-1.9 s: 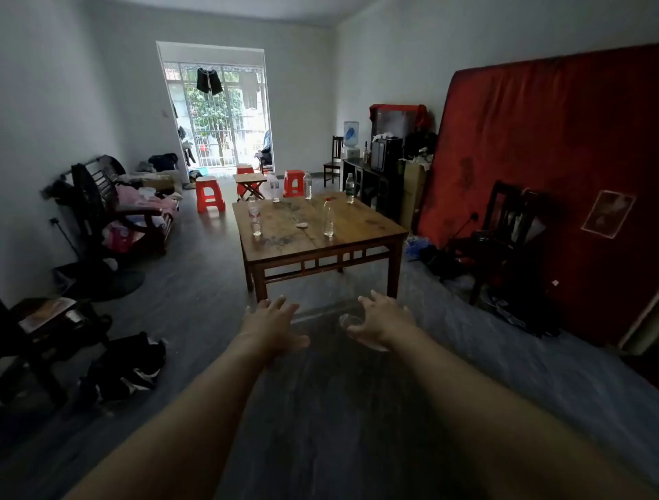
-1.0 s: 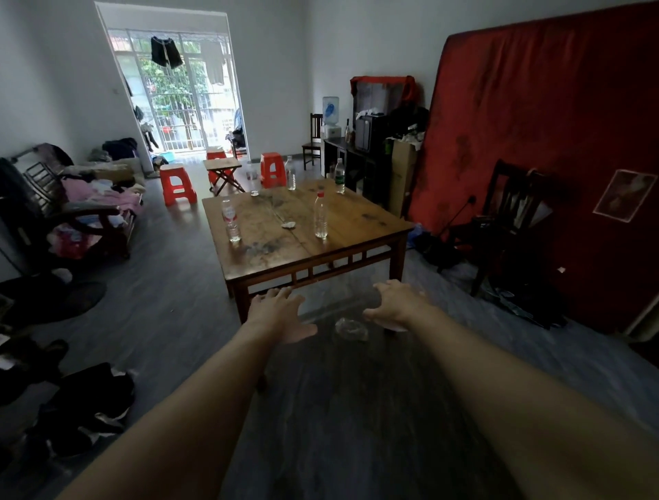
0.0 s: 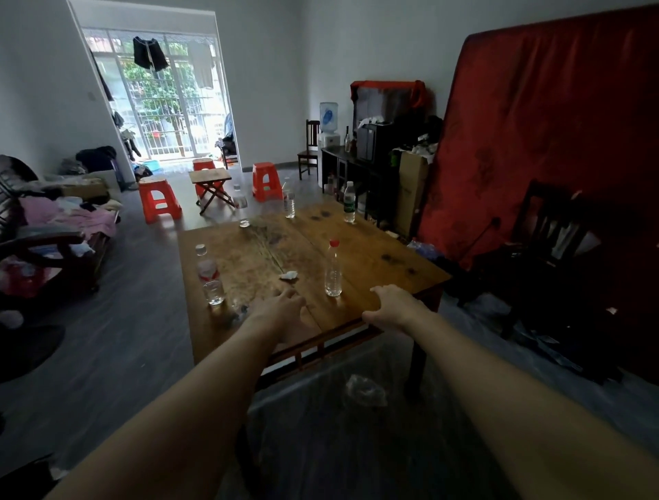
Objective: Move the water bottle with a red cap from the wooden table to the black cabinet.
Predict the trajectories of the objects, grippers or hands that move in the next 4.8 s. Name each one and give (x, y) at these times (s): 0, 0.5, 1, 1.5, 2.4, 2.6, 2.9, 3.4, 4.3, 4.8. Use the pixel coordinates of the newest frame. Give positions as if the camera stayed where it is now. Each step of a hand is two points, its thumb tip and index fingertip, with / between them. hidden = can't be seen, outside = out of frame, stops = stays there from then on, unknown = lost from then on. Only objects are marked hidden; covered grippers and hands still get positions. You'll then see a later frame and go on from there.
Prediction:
clear water bottle with red cap: (333, 269) (333, 269) (333, 269) (333, 269) (344, 235) (350, 222) (354, 202) (367, 193) (523, 206) (607, 214)
left hand: (317, 328)/(306, 303) (329, 282)/(323, 270) (337, 261)/(324, 256) (339, 268)/(321, 256) (353, 226)/(349, 217) (358, 211)/(355, 207) (363, 193)/(359, 185) (374, 181)/(371, 181) (542, 191)/(536, 192) (636, 199)/(620, 199)
right hand: (360, 315)/(373, 288) (368, 280)/(379, 265) (364, 249)/(367, 238) (353, 258)/(356, 251) (369, 268)/(358, 276) (369, 258)/(356, 264) (372, 241)/(357, 246) (385, 230)/(370, 235) (532, 251)/(506, 258) (611, 254)/(578, 264)

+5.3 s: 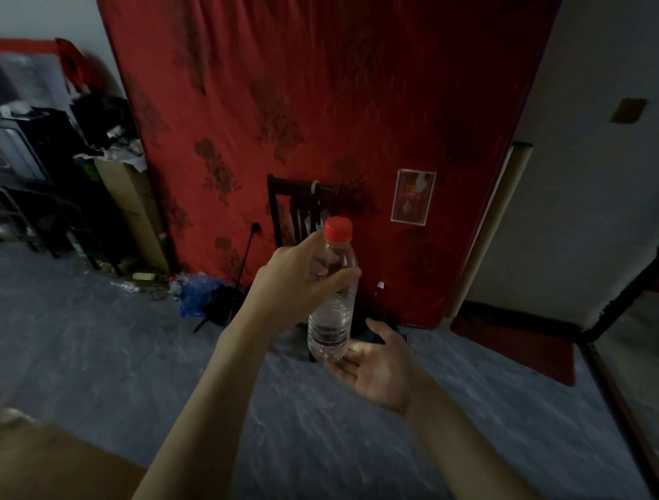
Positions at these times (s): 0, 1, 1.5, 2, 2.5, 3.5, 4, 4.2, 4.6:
clear water bottle with red cap: (333, 292) (266, 192) (227, 166) (141, 174) (80, 155) (13, 134) outside outside outside
left hand: (360, 269)/(338, 259) (279, 172)/(264, 175) (233, 150)/(215, 147) (144, 160)/(125, 158) (88, 138)/(63, 142) (17, 123)/outside outside outside outside
right hand: (360, 320)/(329, 344) (282, 227)/(266, 246) (234, 207)/(226, 225) (165, 204)/(157, 225) (109, 192)/(100, 211) (46, 163)/(36, 179) outside outside outside

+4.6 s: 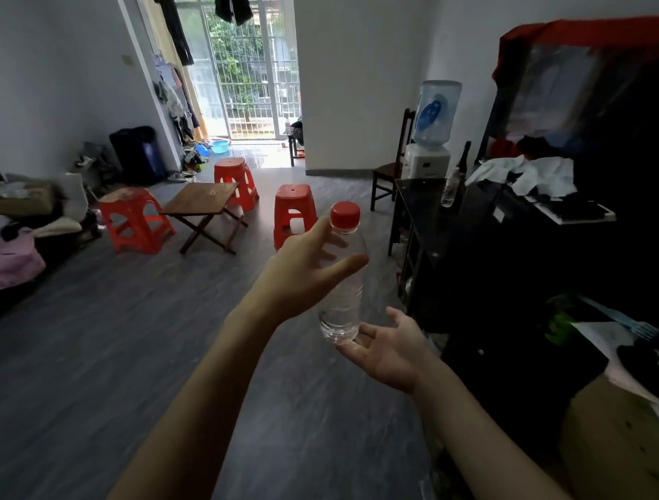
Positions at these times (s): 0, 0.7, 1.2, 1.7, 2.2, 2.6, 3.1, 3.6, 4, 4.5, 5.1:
clear water bottle with red cap: (342, 275) (317, 180) (316, 148) (334, 128) (344, 119) (351, 108) (382, 120) (416, 122) (429, 134) (443, 145) (447, 167)
left hand: (369, 258)/(349, 225) (327, 165)/(318, 157) (324, 136)/(321, 131) (342, 117)/(339, 117) (350, 111)/(348, 110) (355, 102)/(356, 100) (383, 115)/(388, 112) (417, 116)/(424, 114) (428, 130)/(435, 128) (440, 139)/(446, 140) (446, 161)/(451, 162)
right hand: (382, 307)/(345, 331) (342, 207)/(322, 224) (336, 175)/(320, 187) (348, 152)/(333, 162) (354, 142)/(341, 149) (362, 131)/(349, 135) (392, 143)/(381, 147) (426, 149)/(416, 155) (435, 154)/(426, 159) (446, 164)/(438, 167) (450, 176)/(445, 182)

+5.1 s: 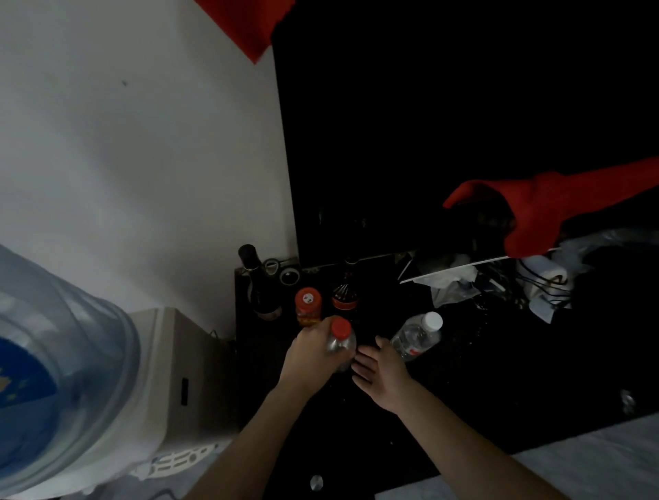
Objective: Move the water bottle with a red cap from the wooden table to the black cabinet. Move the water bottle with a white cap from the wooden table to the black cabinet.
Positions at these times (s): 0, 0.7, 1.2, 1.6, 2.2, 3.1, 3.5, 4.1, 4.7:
clear water bottle with red cap: (341, 344) (343, 351) (341, 360) (341, 360) (341, 360) hidden hidden hidden hidden
left hand: (351, 349)/(344, 331) (355, 366)/(340, 326) (331, 340)/(301, 295) (457, 409)/(419, 312) outside unknown
right hand: (372, 340)/(355, 351) (359, 341)/(353, 292) (375, 334)/(381, 273) (487, 409)/(526, 330) outside unknown

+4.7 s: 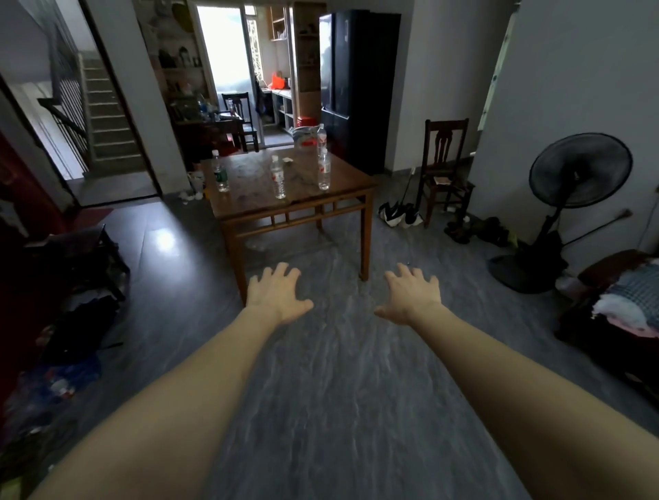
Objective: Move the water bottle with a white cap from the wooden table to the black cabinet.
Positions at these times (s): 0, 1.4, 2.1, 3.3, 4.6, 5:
water bottle with white cap and red label: (323, 168) (323, 168) (323, 168) (324, 167) (321, 130) (314, 125)
left hand: (311, 302)/(298, 273) (314, 180)/(309, 174) (324, 162)/(315, 161) (329, 166)/(321, 162) (324, 129)/(321, 122) (317, 125)/(313, 119)
right hand: (372, 309)/(386, 276) (337, 187)/(346, 179) (343, 166)/(348, 161) (335, 172)/(338, 167) (330, 150)/(324, 157) (323, 147)/(317, 154)

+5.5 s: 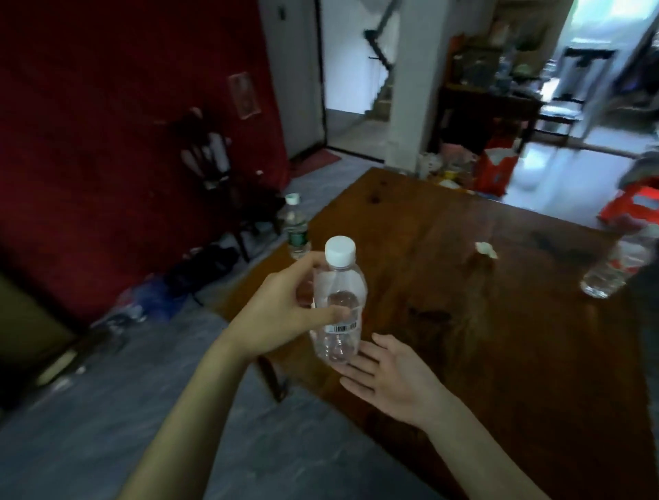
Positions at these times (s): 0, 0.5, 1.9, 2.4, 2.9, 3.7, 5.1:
water bottle with white cap and red label: (339, 302) outside hidden hidden hidden hidden hidden
left hand: (353, 311)/(346, 263) outside unknown
right hand: (371, 338)/(346, 345) outside unknown

